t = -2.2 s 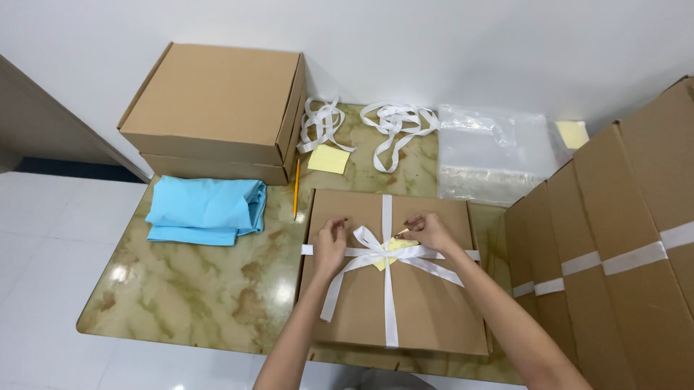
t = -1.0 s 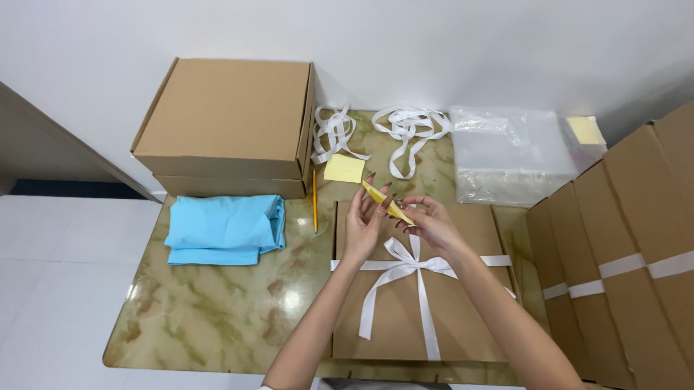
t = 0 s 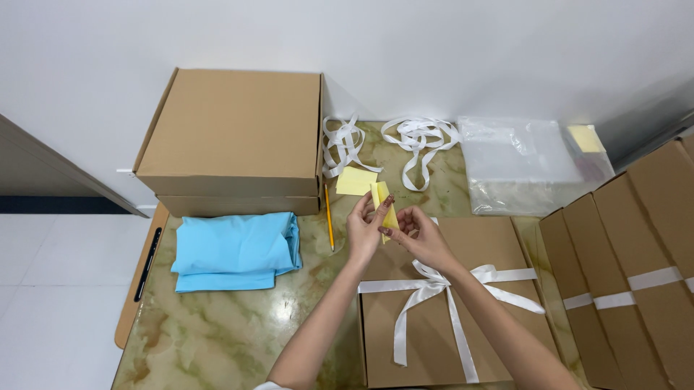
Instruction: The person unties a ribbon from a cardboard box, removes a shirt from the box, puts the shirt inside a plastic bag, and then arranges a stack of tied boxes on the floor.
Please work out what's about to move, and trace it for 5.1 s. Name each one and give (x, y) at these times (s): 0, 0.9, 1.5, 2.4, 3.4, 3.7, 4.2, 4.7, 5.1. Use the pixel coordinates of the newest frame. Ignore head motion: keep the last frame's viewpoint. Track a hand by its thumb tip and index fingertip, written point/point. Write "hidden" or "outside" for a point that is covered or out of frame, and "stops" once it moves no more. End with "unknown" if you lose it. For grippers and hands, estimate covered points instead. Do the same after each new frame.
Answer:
yellow paper note: (384, 208) (396, 227) (411, 202) (407, 222) (399, 231) (396, 231) (393, 234) (396, 234) (396, 242)
left hand: (391, 198)/(373, 190) (384, 209)/(367, 195) (386, 200)/(383, 186) (392, 219)/(392, 204) (389, 222)/(387, 219) (384, 221)/(385, 219) (382, 217)/(386, 224) (383, 219)/(391, 224) (388, 226)/(393, 229)
right hand: (385, 230)/(395, 220) (404, 212)/(402, 197) (428, 200)/(428, 186) (411, 218)/(407, 203) (407, 214)/(402, 218) (400, 218)/(397, 208) (398, 222)/(396, 217) (398, 218)/(392, 219) (394, 226)/(397, 230)

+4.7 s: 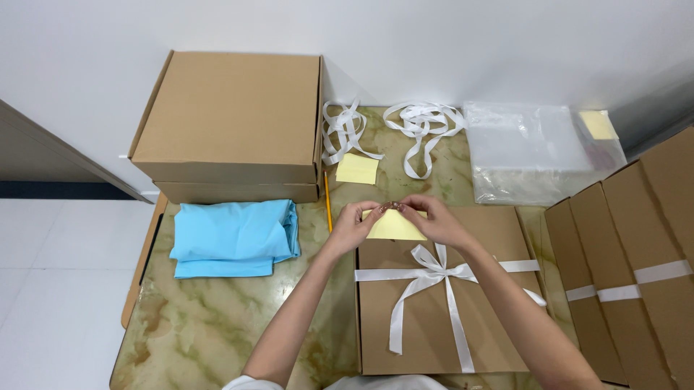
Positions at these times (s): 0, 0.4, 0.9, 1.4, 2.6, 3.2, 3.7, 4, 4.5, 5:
yellow paper note: (394, 225) (394, 233) (395, 229) (395, 227) (373, 194) (368, 187) (366, 180) stops
white ribbon: (445, 272) (445, 272) (445, 272) (445, 272) (445, 272) (445, 272) (445, 272) (445, 272) (461, 274) (481, 277)
left hand: (383, 209)/(391, 213) (388, 215)/(393, 219) (381, 214)/(389, 218) (377, 209)/(388, 213) (351, 190)/(357, 192) (356, 209)/(351, 201) (357, 214)/(360, 205) (396, 239)/(398, 216) (421, 265)/(417, 235) (425, 268)/(424, 241)
right hand: (399, 208)/(392, 209) (394, 216)/(397, 220) (402, 212)/(407, 215) (409, 206)/(421, 211) (386, 192)/(394, 193) (386, 190)/(389, 188) (396, 179)/(407, 179) (461, 212)/(458, 219) (481, 294)/(503, 282) (559, 303)/(548, 300)

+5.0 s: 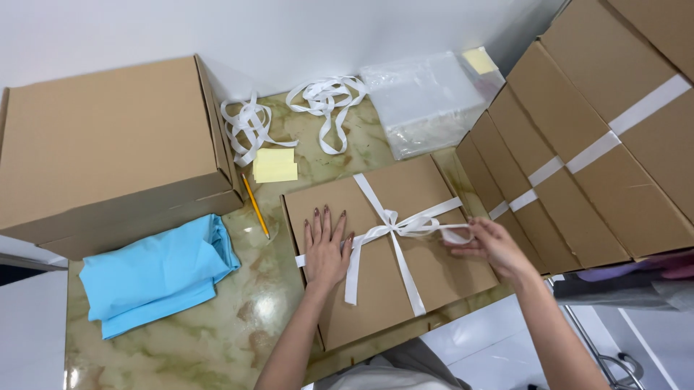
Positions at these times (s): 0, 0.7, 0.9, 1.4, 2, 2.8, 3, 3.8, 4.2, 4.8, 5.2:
white ribbon: (395, 227) (404, 230) (401, 231) (436, 200) (530, 161) (420, 207) (398, 216) (346, 115) (413, 180) (399, 187) (479, 117)
cardboard mailer box: (387, 247) (387, 247) (387, 247) (387, 247) (387, 247) (385, 242) (386, 239) (378, 240) (324, 242) (313, 262) (330, 251)
left hand: (353, 236)/(345, 212) (349, 236)/(345, 214) (345, 237)/(343, 213) (346, 236)/(343, 213) (346, 236)/(342, 213) (312, 264)/(299, 273) (322, 258)/(308, 266) (299, 274)/(279, 260) (240, 288)/(246, 276) (222, 321)/(232, 308) (249, 291)/(254, 280)
right hand: (468, 227)/(461, 227) (419, 223)/(438, 215) (385, 242)/(406, 230) (440, 178)/(437, 182) (529, 144)/(557, 109) (380, 205)/(377, 194) (335, 248)/(330, 228) (367, 107)/(366, 99) (432, 189)/(434, 170) (381, 199)/(380, 196) (498, 86)/(500, 77)

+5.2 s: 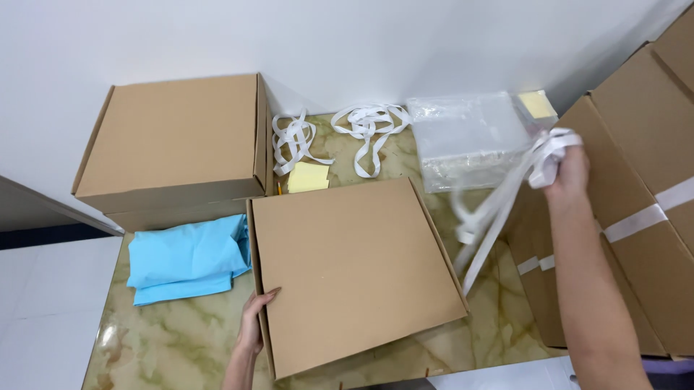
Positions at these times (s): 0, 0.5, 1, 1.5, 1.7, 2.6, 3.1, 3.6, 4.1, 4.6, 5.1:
white ribbon: (528, 168) (465, 182) (360, 221) (350, 201) (345, 203) (365, 192) (375, 138) (374, 120) stops
cardboard mailer box: (355, 273) (388, 255) (396, 265) (396, 265) (396, 265) (396, 265) (396, 265) (396, 265) (396, 265) (396, 265) (384, 257)
left hand: (271, 295)/(278, 286) (314, 268)/(319, 261) (380, 255)/(317, 182) (324, 166)/(326, 158) (312, 148)/(315, 153) (372, 196)/(377, 170) (380, 134)/(370, 143) (361, 114)/(364, 129) (345, 149)/(343, 150) (298, 213)/(294, 195) (299, 308)/(305, 314)
right hand: (552, 140)/(556, 131) (442, 150)/(449, 135) (336, 199)/(320, 183) (361, 191)/(357, 179) (369, 185)/(365, 167) (374, 179)/(364, 173) (374, 138)/(386, 124) (397, 112)/(400, 113) (414, 127)/(415, 127) (461, 178)/(457, 176) (475, 269)/(472, 268)

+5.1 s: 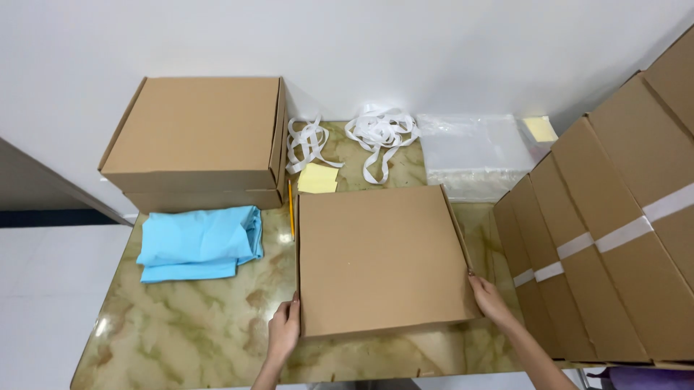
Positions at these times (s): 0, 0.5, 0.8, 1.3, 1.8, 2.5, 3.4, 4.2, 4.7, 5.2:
cardboard mailer box: (383, 260) (398, 267) (406, 281) (415, 293) (406, 309) (414, 326) (401, 231) (385, 284) stops
white shirt in a clear plastic bag: hidden hidden hidden hidden hidden (392, 269) (392, 269) (395, 266) (392, 266) (378, 246)
left hand: (295, 297)/(300, 306) (335, 356)/(285, 297) (319, 340)/(284, 283) (319, 350)/(297, 284) (305, 330)/(307, 326) (247, 261)/(284, 220) (324, 194)/(314, 179) (343, 271)/(323, 268) (341, 242)/(338, 266) (314, 237)/(319, 242)
right hand: (471, 274)/(468, 276) (497, 311)/(508, 284) (490, 360)/(559, 299) (534, 346)/(535, 290) (520, 342)/(516, 327) (670, 266)/(584, 202) (474, 197)/(476, 186) (453, 273)/(470, 268) (455, 253)/(452, 262) (458, 244)/(453, 242)

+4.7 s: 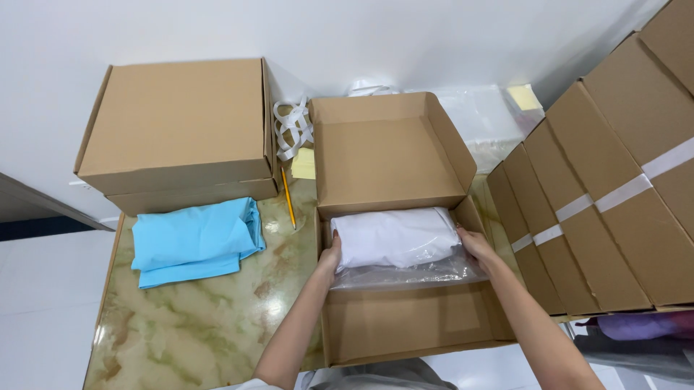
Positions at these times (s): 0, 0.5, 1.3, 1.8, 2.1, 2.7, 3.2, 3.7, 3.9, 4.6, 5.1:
cardboard mailer box: (410, 271) (410, 271) (410, 271) (410, 271) (402, 245) (399, 217) (407, 225) (445, 288) (467, 324) (416, 285) (478, 333)
white shirt in a clear plastic bag: (399, 246) (388, 228) (226, 314) (204, 323) stops
left hand: (346, 227)/(342, 252) (318, 225)/(322, 229) (160, 322)/(161, 322) (213, 241)/(213, 228) (319, 193)/(303, 182) (310, 190)/(311, 192) (325, 234)/(313, 214) (344, 285)/(309, 230) (350, 318)/(336, 270) (333, 332)/(325, 322) (345, 339)/(335, 296)
right hand: (458, 226)/(455, 235) (467, 218)/(460, 216) (295, 276)/(299, 281) (352, 229)/(348, 220) (446, 176)/(444, 178) (466, 166)/(466, 173) (486, 198)/(486, 206) (531, 219)/(527, 202) (594, 249)/(604, 207) (509, 317)/(508, 299) (591, 291)/(560, 249)

